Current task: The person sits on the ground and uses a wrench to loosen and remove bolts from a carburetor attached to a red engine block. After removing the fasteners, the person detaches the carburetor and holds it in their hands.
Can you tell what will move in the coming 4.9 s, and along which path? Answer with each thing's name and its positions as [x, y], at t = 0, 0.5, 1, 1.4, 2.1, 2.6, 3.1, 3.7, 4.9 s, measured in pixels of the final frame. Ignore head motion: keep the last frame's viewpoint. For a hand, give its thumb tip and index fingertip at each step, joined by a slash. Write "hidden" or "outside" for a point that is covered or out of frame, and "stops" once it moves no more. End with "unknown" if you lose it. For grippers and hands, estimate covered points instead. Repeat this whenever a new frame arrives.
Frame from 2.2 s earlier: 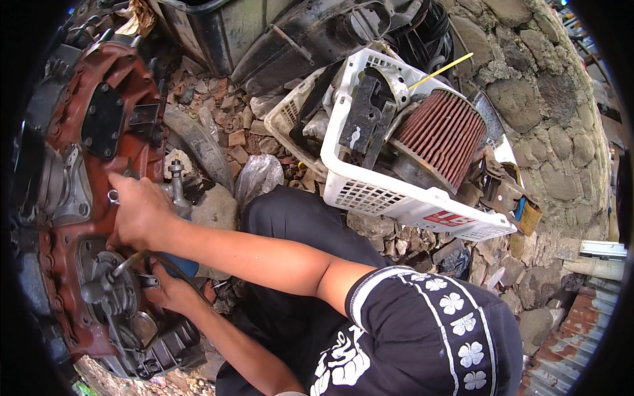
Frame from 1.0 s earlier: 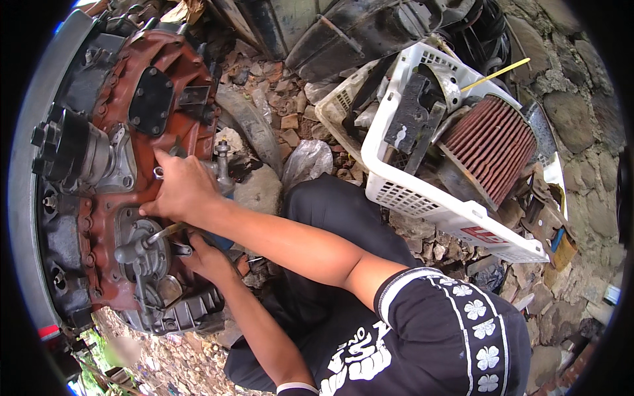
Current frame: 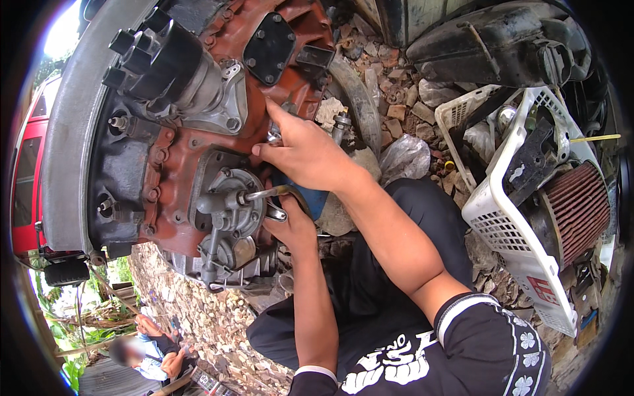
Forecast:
grey metal carburetor with hose: [231, 213] [231, 213] [231, 213] [231, 213] [231, 213] [231, 213] [231, 213] [232, 214] [226, 232]
silver combination wrench: [274, 134] [281, 123] [283, 119] [313, 108] [326, 247] [346, 231] [348, 269] [147, 241] [206, 118]
left hand: [284, 190]/[271, 175] [287, 189]/[276, 173] [287, 186]/[272, 172] [297, 189]/[278, 175] [313, 254]/[315, 245] [323, 241]/[319, 239] [332, 246]/[326, 240] [266, 230]/[247, 197] [254, 244]/[245, 201]
right hand: [262, 150]/[270, 107] [260, 148]/[267, 104] [255, 155]/[266, 106] [274, 144]/[280, 103] [319, 254]/[318, 242] [330, 245]/[334, 231] [336, 255]/[337, 261] [78, 242]/[128, 216] [167, 96]/[193, 103]

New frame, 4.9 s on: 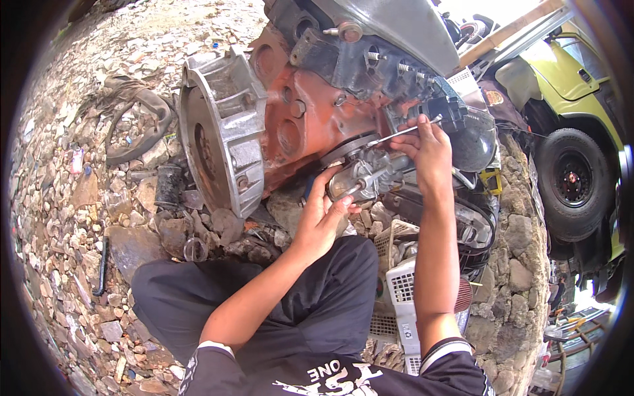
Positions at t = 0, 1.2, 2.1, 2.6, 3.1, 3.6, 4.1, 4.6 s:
silver combination wrench: [404, 132] [404, 130] [405, 138] [410, 135] [397, 121] [418, 147] [406, 129] [413, 146]
right hand: [423, 114]/[408, 122] [417, 117]/[412, 121] [418, 125]/[417, 127] [425, 121]/[427, 126] [404, 108]/[404, 117] [427, 140]/[425, 138] [409, 120]/[411, 122] [419, 140]/[425, 137]

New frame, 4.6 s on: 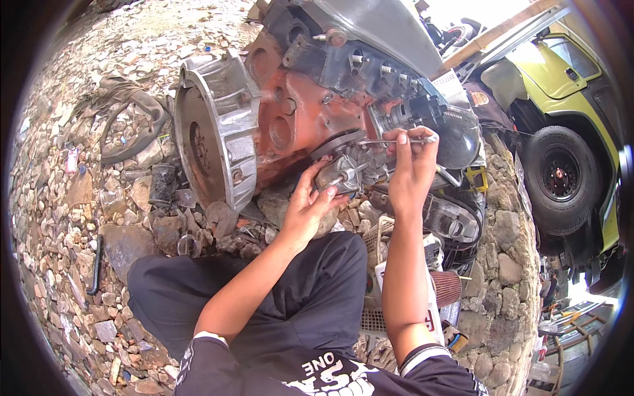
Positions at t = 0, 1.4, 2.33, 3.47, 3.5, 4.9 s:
grey metal carburetor with hose: [349, 165] [349, 166] [348, 165] [348, 165] [348, 165] [347, 199]
silver combination wrench: [396, 141] [394, 134] [407, 139] [399, 130] [399, 130] [418, 203]
left hand: [332, 185]/[328, 162] [331, 185]/[328, 162] [335, 185]/[332, 162] [332, 185]/[329, 163] [332, 185]/[329, 162] [339, 220]/[336, 198]
right hand: [402, 135]/[407, 133] [403, 128]/[401, 122] [415, 134]/[408, 128] [411, 123]/[402, 123] [411, 123]/[402, 122] [433, 203]/[427, 196]

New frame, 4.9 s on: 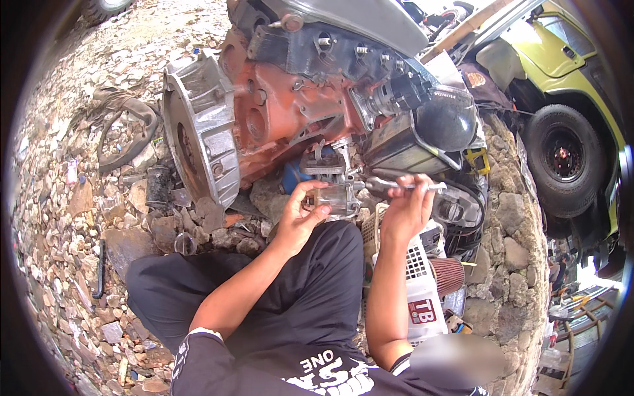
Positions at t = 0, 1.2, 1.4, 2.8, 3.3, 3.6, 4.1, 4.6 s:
grey metal carburetor with hose: [334, 186] [267, 324] [267, 320] [256, 318] [259, 289] [260, 282] [247, 315] [223, 331]
silver combination wrench: [408, 186] [290, 280] [296, 279] [284, 277] [272, 265] [272, 263] [269, 273] [282, 286]
left hand: [327, 208]/[323, 186] [216, 317]/[242, 306] [214, 309]/[239, 300] [198, 315]/[217, 310] [218, 296]/[236, 282] [262, 302]/[231, 278] [249, 326]/[221, 307] [243, 351]/[198, 350]
right hand: [424, 186]/[418, 178] [283, 297]/[274, 295] [283, 297]/[275, 292] [290, 291]/[260, 272] [269, 269]/[253, 274] [269, 266]/[257, 278] [265, 279]/[246, 282] [277, 298]/[250, 285]

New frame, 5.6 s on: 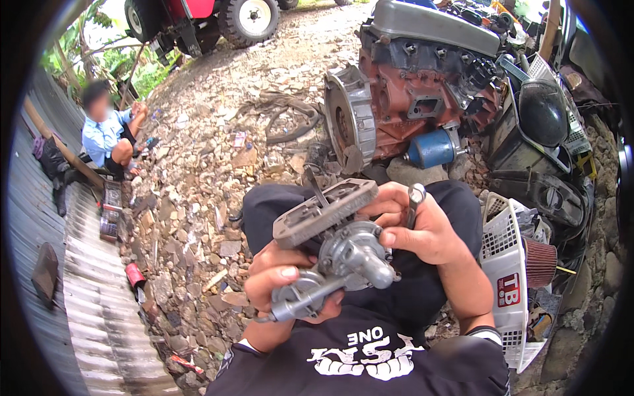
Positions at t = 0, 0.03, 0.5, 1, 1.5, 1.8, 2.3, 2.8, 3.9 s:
grey metal carburetor with hose: [332, 252] [327, 251] [285, 192] [291, 174] [274, 147] [265, 197] [288, 210] [293, 215] [286, 231]
silver combination wrench: [413, 205] [412, 199] [419, 159] [401, 136] [365, 182] [353, 198] [340, 214] [330, 217] hidden
left hand: [346, 291]/[286, 268] [343, 289]/[278, 264] [232, 179]/[249, 171] [248, 140]/[258, 150] [247, 126]/[252, 135] [259, 183]/[258, 187] [279, 197]/[281, 201] [286, 202]/[286, 204] [264, 234]/[250, 239]
right hand: [379, 235]/[362, 199] [378, 230]/[360, 197] [408, 169]/[404, 132] [406, 151]/[399, 133] [337, 133]/[343, 126] [309, 192]/[311, 190] [345, 223]/[338, 212] [347, 232]/[334, 223] [349, 236]/[340, 226]

